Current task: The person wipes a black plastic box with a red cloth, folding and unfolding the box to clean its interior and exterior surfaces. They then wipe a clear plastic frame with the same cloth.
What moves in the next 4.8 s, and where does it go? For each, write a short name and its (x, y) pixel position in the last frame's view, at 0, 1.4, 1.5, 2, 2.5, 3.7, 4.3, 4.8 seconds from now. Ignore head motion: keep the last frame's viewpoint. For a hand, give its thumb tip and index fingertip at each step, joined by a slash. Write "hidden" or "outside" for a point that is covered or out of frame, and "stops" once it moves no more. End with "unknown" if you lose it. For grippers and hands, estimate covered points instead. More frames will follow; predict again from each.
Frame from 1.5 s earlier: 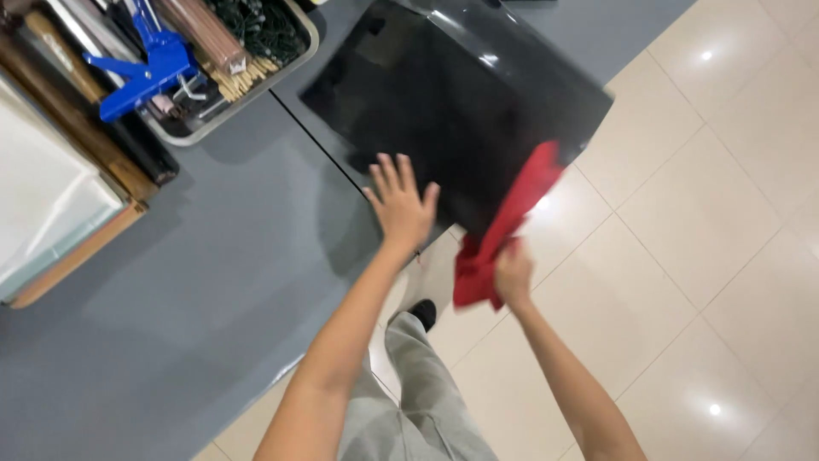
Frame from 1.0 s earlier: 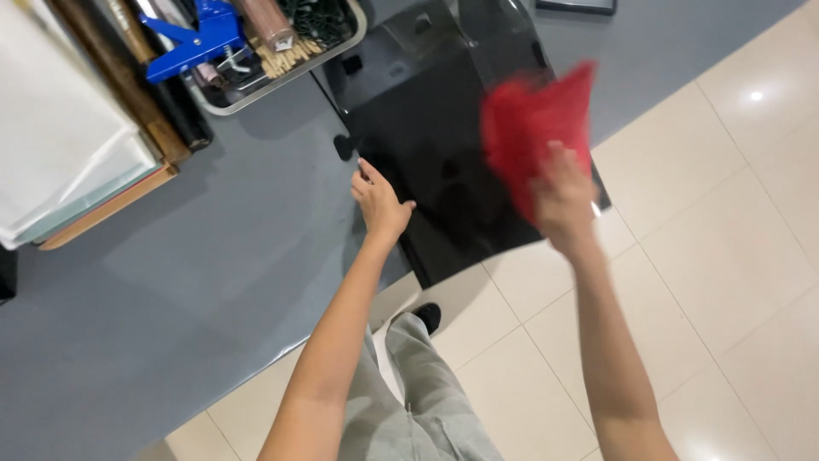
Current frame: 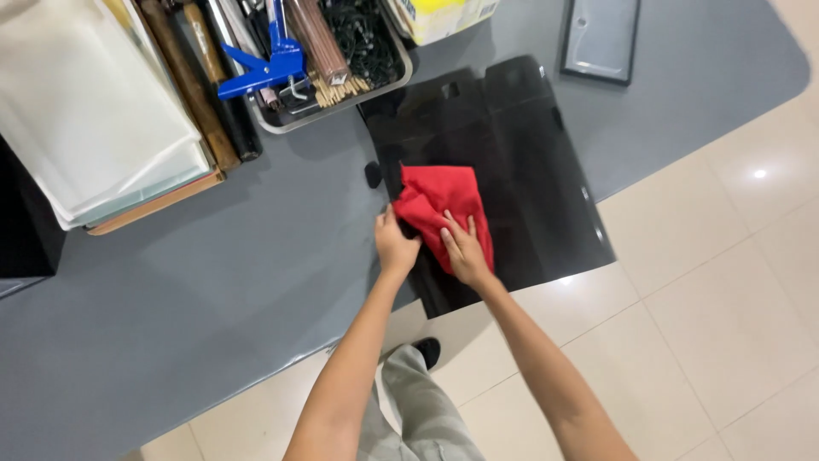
black foldable plastic box: (486, 182) (405, 192) (406, 185) (441, 207) (445, 189) (459, 210) (463, 204) (463, 203)
red cloth: (442, 211) (507, 217) (521, 222) (470, 202) (537, 125) (487, 140) (462, 101) (448, 114)
left hand: (419, 233)/(389, 201) (396, 250)/(414, 209) (398, 252)/(415, 205) (423, 237)/(429, 202) (448, 228)/(447, 183) (418, 198)/(387, 160) (424, 203)/(384, 163) (422, 202)/(381, 163)
right hand: (442, 233)/(436, 216) (486, 228)/(506, 227) (528, 226)/(545, 220) (420, 239)/(446, 200) (505, 145)/(521, 121) (470, 187)/(465, 150) (429, 132)/(436, 99) (419, 144)/(425, 111)

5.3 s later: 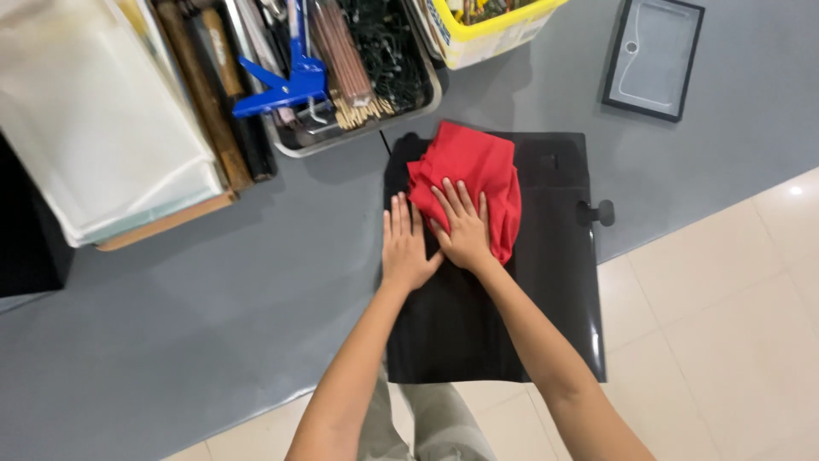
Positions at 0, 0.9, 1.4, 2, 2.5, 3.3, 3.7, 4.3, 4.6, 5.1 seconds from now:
black foldable plastic box: (493, 256) (483, 241) (479, 237) (471, 231) (474, 234) (477, 236) (484, 234) (488, 233) (487, 232) (490, 220)
red cloth: (467, 186) (443, 137) (413, 157) (469, 199) (472, 211) (515, 202) (556, 157) (560, 162) (521, 202) (541, 165)
left hand: (445, 249)/(410, 200) (401, 306)/(380, 221) (395, 301)/(377, 218) (392, 295)/(373, 213) (395, 298)/(378, 215) (394, 297)/(388, 218) (411, 296)/(393, 214) (414, 296)/(396, 214) (413, 297)/(394, 215) (421, 290)/(390, 221)
right hand: (432, 225)/(434, 189) (399, 159)/(408, 126) (372, 183)/(377, 148) (425, 224)/(458, 191) (439, 240)/(461, 207) (491, 226)/(513, 198) (529, 184)/(548, 159) (531, 185)/(559, 159) (495, 231)/(517, 201) (511, 185)/(528, 165)

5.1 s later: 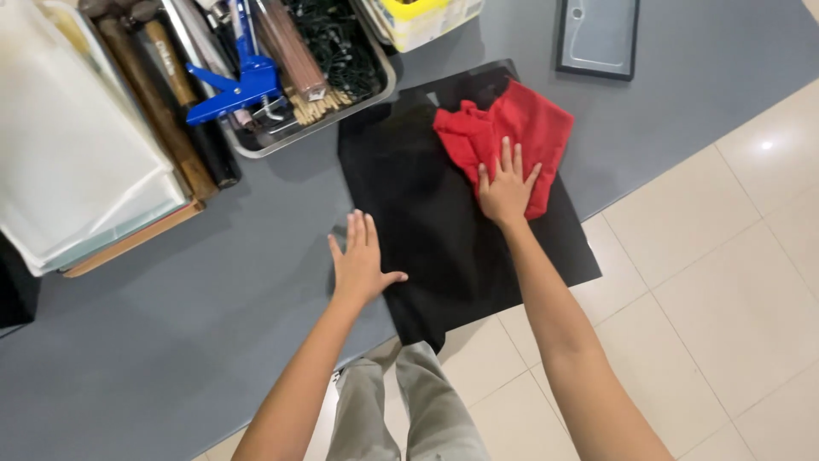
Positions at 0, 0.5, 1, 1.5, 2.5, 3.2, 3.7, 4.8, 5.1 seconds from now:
black foldable plastic box: (463, 202) (451, 194) (447, 191) (442, 186) (450, 183) (456, 182) (457, 178) (381, 292) (277, 275)
red cloth: (507, 143) (439, 205) (420, 190) (397, 214) (477, 173) (496, 170) (539, 210) (451, 296) (324, 376)
left hand: (404, 279)/(365, 215) (383, 284)/(366, 237) (373, 279)/(364, 228) (367, 276)/(364, 247) (377, 271)/(367, 222) (464, 275)/(440, 213) (463, 277)/(442, 213) (443, 280)/(471, 217) (315, 243)/(316, 222)
right hand: (480, 166)/(495, 145) (417, 238)/(424, 208) (400, 218)/(402, 186) (384, 261)/(377, 225) (441, 195)/(460, 172) (470, 197)/(480, 168) (507, 226)/(527, 200) (471, 336)/(482, 337) (384, 402)/(381, 387)

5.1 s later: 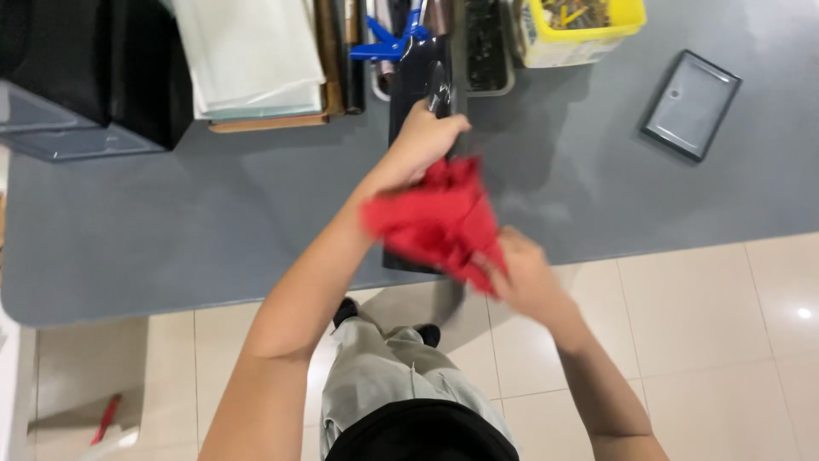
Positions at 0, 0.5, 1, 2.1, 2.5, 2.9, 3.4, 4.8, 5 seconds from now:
black foldable plastic box: (422, 141) (497, 134) (450, 187) (447, 171) (442, 166) (433, 168) (429, 177) (390, 210) (390, 185)
red cloth: (438, 224) (586, 150) (417, 178) (421, 107) (391, 142) (427, 123) (407, 165) (602, 201) (602, 201)
left hand: (471, 118)/(469, 109) (377, 131)/(381, 123) (384, 188)/(358, 179) (376, 188)/(363, 171) (368, 185)/(353, 169) (355, 188)/(341, 165) (352, 190)/(340, 168) (332, 215)/(323, 188) (316, 203)/(310, 169)
right hand: (481, 258)/(480, 248) (612, 184)/(617, 156) (403, 229)/(410, 197) (412, 153)/(420, 127) (388, 199)/(384, 169) (416, 170)/(424, 140) (409, 221)/(406, 183) (496, 143)/(503, 137) (512, 123)/(481, 126)

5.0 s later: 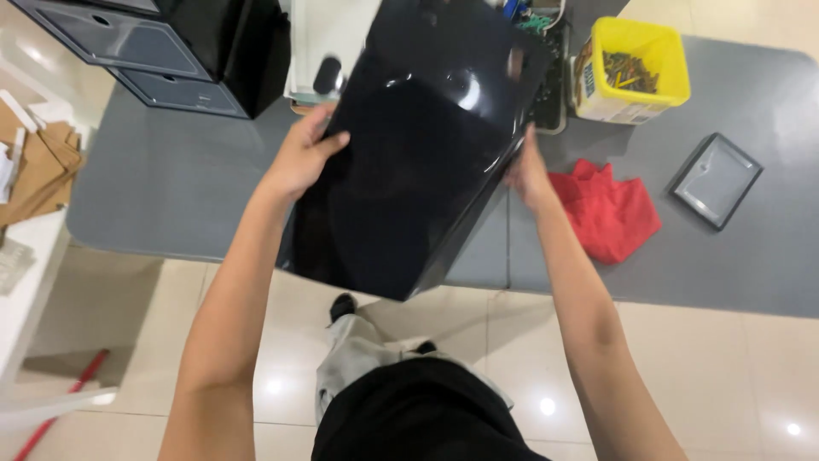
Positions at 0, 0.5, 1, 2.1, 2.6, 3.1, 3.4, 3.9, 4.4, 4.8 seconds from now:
black foldable plastic box: (412, 151) (449, 100) (428, 105) (418, 93) (425, 103) (395, 97) (365, 83) (411, 90) (415, 91) (417, 97)
left hand: (347, 136)/(350, 107) (355, 130)/(341, 93) (331, 136)/(295, 56) (365, 125)/(277, 86) (367, 104)/(318, 39) (314, 108)/(306, 75) (268, 75)/(293, 72) (320, 18)/(339, 33) (343, 70)/(326, 65) (348, 99)/(340, 52)
right hand: (530, 127)/(504, 132) (554, 76)/(547, 60) (549, 126)/(569, 84) (543, 17)/outside (512, 146)/(509, 145) (489, 56)/(488, 29) (451, 43)/outside (454, 103)/(475, 54) (399, 125)/(411, 89) (366, 79)/(372, 57)

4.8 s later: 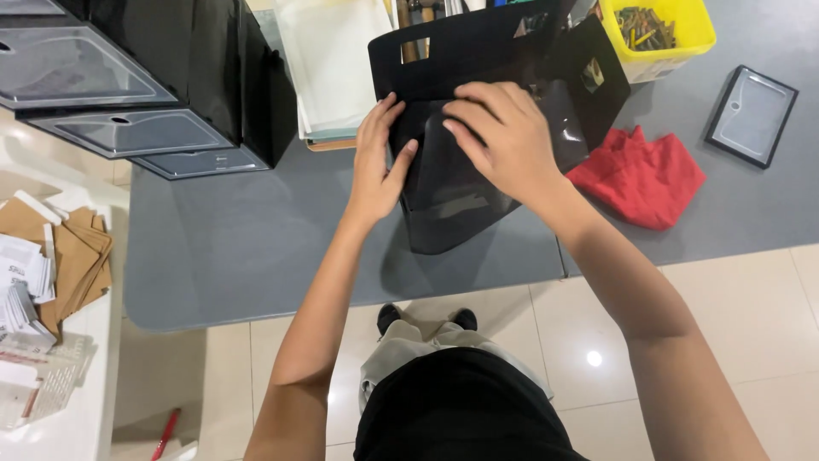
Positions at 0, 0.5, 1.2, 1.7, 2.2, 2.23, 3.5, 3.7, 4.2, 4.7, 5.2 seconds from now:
left hand: (415, 146)/(400, 104) (387, 143)/(385, 106) (384, 142)/(387, 109) (400, 145)/(392, 111) (496, 183)/(469, 119) (503, 174)/(474, 111) (539, 106)/(517, 91) (531, 113)/(513, 71) (511, 104)/(502, 55) (498, 99)/(500, 64) (502, 96)/(508, 74)
right hand: (447, 129)/(452, 109) (428, 165)/(420, 148) (426, 150)/(437, 111) (431, 141)/(435, 119) (622, 45)/(619, 32) (623, 48)/(619, 34) (529, 39)/(544, 23) (572, 36)/(564, 39) (531, 139)/(537, 98) (525, 162)/(533, 122) (540, 143)/(545, 110)

